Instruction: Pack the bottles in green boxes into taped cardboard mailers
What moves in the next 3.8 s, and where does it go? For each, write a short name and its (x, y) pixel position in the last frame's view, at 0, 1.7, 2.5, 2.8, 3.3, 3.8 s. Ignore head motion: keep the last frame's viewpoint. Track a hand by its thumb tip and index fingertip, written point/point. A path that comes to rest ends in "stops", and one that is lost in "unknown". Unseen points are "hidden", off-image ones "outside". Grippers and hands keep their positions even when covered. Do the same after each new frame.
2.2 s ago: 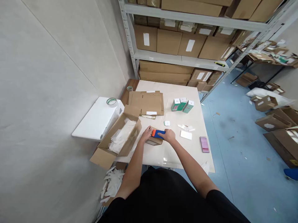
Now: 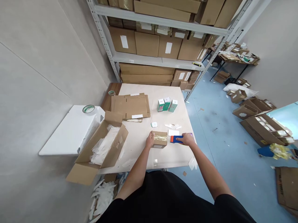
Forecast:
small cardboard mailer box: (160, 139) (156, 133) stops
blue and orange tape dispenser: (177, 139) (178, 147) stops
white shipping label: (174, 133) (174, 133) (174, 133) (172, 133) (175, 130) (180, 128)
left hand: (154, 133)/(152, 131) (150, 132)/(151, 133) (162, 138)/(162, 134) (162, 137)/(163, 135) (167, 130)/(168, 126) (178, 126)/(178, 125)
right hand: (178, 139)/(183, 139) (163, 135)/(164, 138) (176, 130)/(178, 129) (173, 134)/(178, 131) (180, 128)/(180, 127) (187, 125)/(184, 124)

